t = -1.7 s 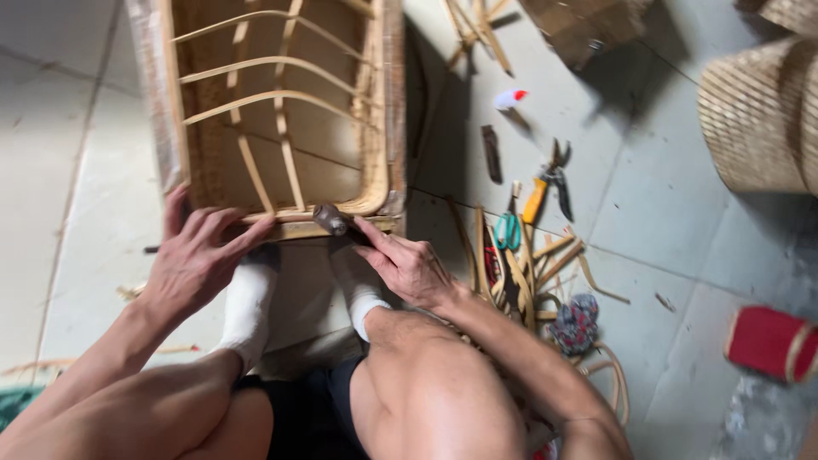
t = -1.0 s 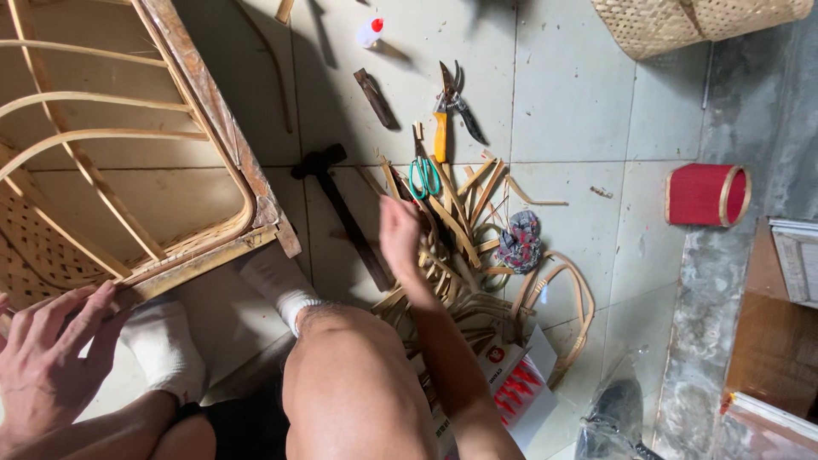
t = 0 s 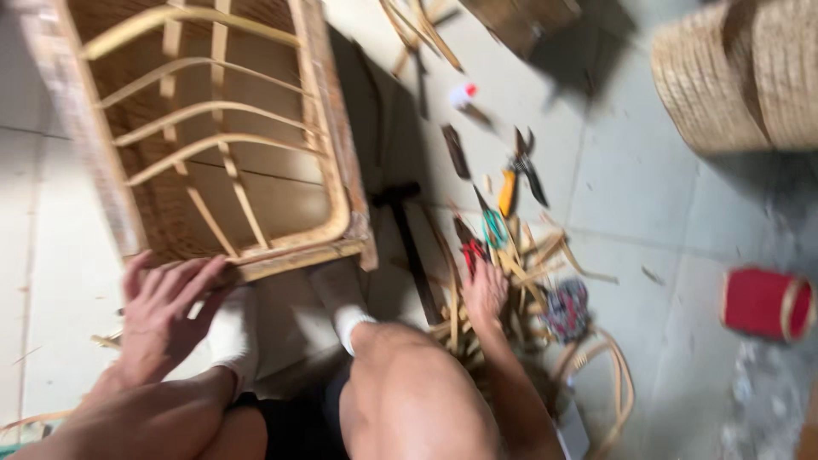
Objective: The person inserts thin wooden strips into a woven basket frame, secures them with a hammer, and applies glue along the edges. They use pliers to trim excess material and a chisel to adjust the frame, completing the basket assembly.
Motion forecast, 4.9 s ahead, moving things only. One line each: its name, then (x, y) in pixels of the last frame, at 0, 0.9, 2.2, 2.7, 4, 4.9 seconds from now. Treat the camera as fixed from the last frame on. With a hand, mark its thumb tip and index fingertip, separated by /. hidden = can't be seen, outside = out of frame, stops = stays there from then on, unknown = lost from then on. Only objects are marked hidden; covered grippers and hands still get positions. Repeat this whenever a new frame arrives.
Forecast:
red-handled pliers: (470, 247) (278, 118) (268, 20) (278, 26) (229, 11) outside
woven basket in wooden mold frame: (211, 121) (180, 113) (220, 132) (219, 120) (216, 110) (188, 106)
left hand: (222, 287)/(220, 253) (276, 89)/(302, 104) outside outside outside (58, 41)/(44, 5)
right hand: (466, 268)/(478, 256) (304, 168)/(296, 163) (267, 43)/(263, 55) (284, 52)/(279, 59) (220, 22)/(224, 43) outside/(211, 26)

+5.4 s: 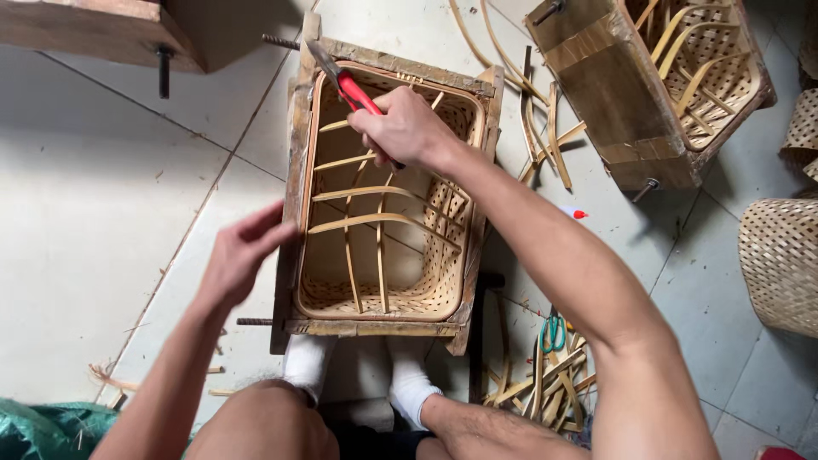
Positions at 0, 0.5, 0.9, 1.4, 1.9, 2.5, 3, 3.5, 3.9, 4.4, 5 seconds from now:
red-handled pliers: (350, 92) (361, 83) (512, 293) (502, 302) stops
white glue bottle with red nozzle: (573, 213) (573, 213) (573, 213) (568, 236) (642, 180) (431, 99) (400, 77) (395, 75) (431, 87) (427, 89) (462, 101)
woven basket in wooden mold frame: (387, 194) (383, 197) (367, 193) (355, 198) (373, 206) (383, 200) stops
left hand: (289, 220)/(289, 194) (292, 252)/(276, 222) (305, 342)/(303, 304) (296, 349)/(313, 314) (321, 360)/(329, 320) (330, 106)/(279, 68) (329, 108)/(292, 79) (327, 110)/(292, 78) (323, 112)/(291, 83) (322, 115)/(286, 77) (320, 115)/(285, 78)
right hand: (357, 118)/(371, 140) (386, 118)/(392, 78) (500, 308)/(530, 290) (541, 227)/(559, 233) (604, 186)/(593, 159) (436, 115)/(439, 83) (420, 100)/(418, 64) (420, 97)/(415, 68) (448, 109)/(449, 78) (447, 109)/(445, 83) (473, 119)/(473, 90)

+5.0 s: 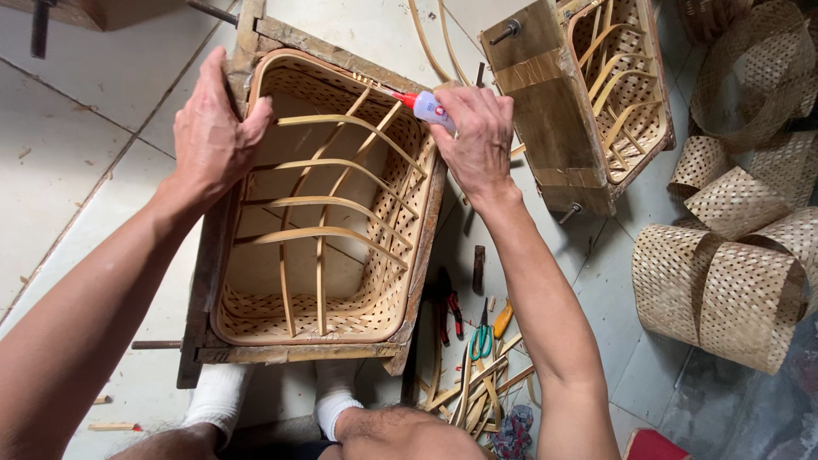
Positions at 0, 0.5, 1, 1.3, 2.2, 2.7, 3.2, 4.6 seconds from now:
white glue bottle with red nozzle: (426, 107) (439, 115) (438, 120) (453, 126) (437, 202) (431, 192) (426, 221) (410, 281)
woven basket in wooden mold frame: (330, 201) (327, 199) (325, 201) (322, 199) (319, 195) (316, 198) (321, 193) (314, 187)
left hand: (261, 100)/(218, 52) (259, 102)/(210, 48) (255, 105)/(212, 53) (255, 104)/(209, 50) (248, 101)/(221, 45) (244, 105)/(216, 47) (249, 99)/(216, 58) (233, 92)/(224, 109)
right hand: (432, 124)/(435, 94) (440, 131)/(448, 106) (445, 133)/(448, 110) (456, 140)/(463, 117) (442, 207)/(433, 212) (436, 190)/(431, 203) (431, 223)/(424, 233) (413, 281)/(409, 292)

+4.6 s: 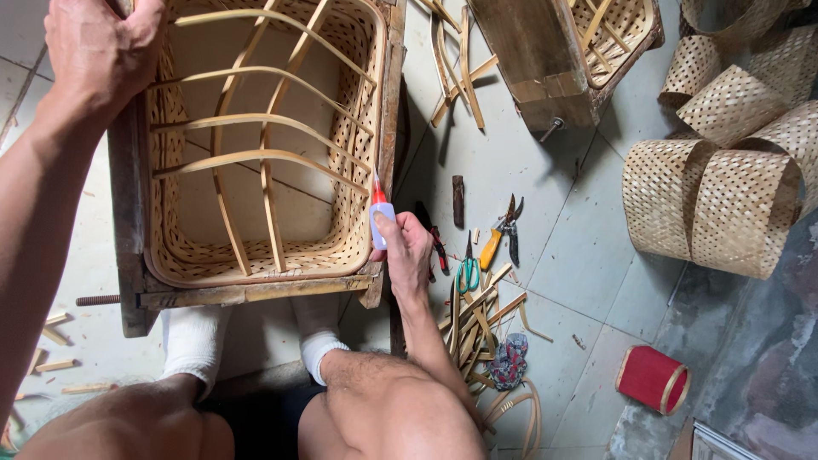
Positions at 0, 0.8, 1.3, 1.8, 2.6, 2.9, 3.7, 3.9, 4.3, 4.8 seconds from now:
white glue bottle with red nozzle: (381, 218) (379, 248) (383, 258) (382, 281) (387, 288) (385, 285) (358, 291) (349, 295) (339, 297) (316, 298)
woven basket in wooden mold frame: (262, 125) (263, 121) (265, 144) (266, 143) (266, 148) (266, 144) (266, 138) (264, 136) stops
left hand: (137, 13)/(135, 38) (142, 1)/(131, 38) (180, 285)/(111, 234) (185, 289)/(104, 241) (194, 293)/(130, 232) (195, 289)/(136, 229) (194, 288)/(130, 229) (194, 289)/(127, 230) (194, 290)/(128, 228) (198, 303)/(130, 227)
right hand: (383, 218)/(383, 231) (378, 247)/(379, 260) (383, 258)/(383, 267) (381, 282)/(383, 292) (395, 300)/(399, 273) (398, 293)/(398, 271) (371, 302)/(367, 280) (359, 306)/(357, 284) (348, 308)/(344, 288) (329, 307)/(323, 288)

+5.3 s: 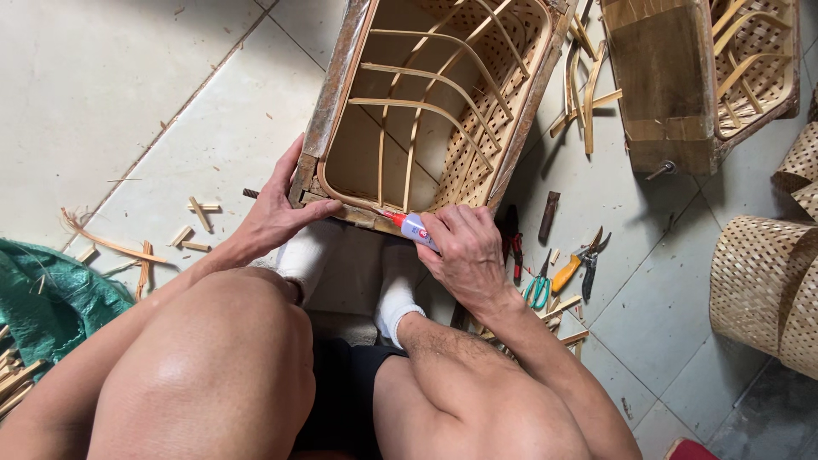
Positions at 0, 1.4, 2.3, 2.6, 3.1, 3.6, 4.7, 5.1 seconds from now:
white glue bottle with red nozzle: (412, 226) (369, 125) (349, 108) (374, 73) (364, 80) (372, 43) outside outside
left hand: (336, 210)/(305, 134) (313, 187)/(309, 150) (311, 188)/(307, 152) (311, 188)/(309, 153) (310, 187)/(309, 150) (310, 187)/(308, 149) (312, 184)/(311, 143) (313, 182)/(311, 141)
right hand: (421, 242)/(424, 218) (387, 113)/(368, 96) (364, 85)/(345, 76) (393, 54)/(367, 43) (381, 62)/(356, 50) (390, 21)/(369, 12) outside outside

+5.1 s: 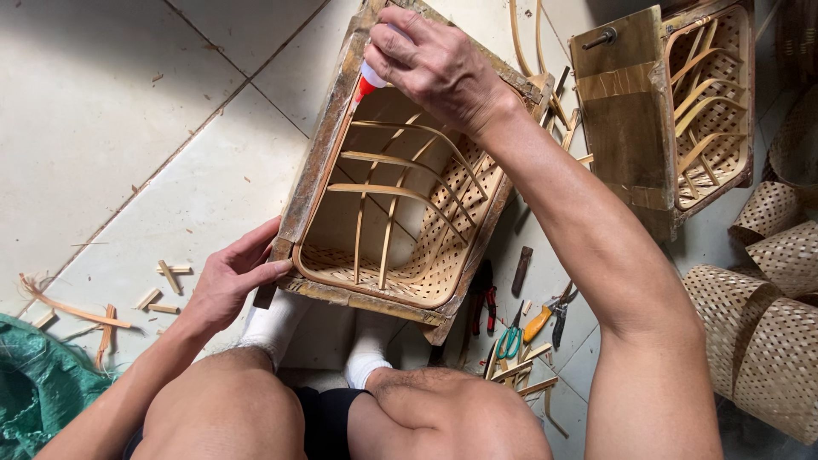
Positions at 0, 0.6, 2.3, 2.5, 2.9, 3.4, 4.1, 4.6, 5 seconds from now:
white glue bottle with red nozzle: (373, 75) (378, 63) outside outside outside (477, 61) (483, 60) (479, 60) (496, 79)
right hand: (386, 53)/(376, 49) (401, 43)/(383, 36) outside outside outside (481, 80)/(489, 51) (490, 76)/(496, 50) (489, 74)/(495, 52) (507, 90)/(512, 71)

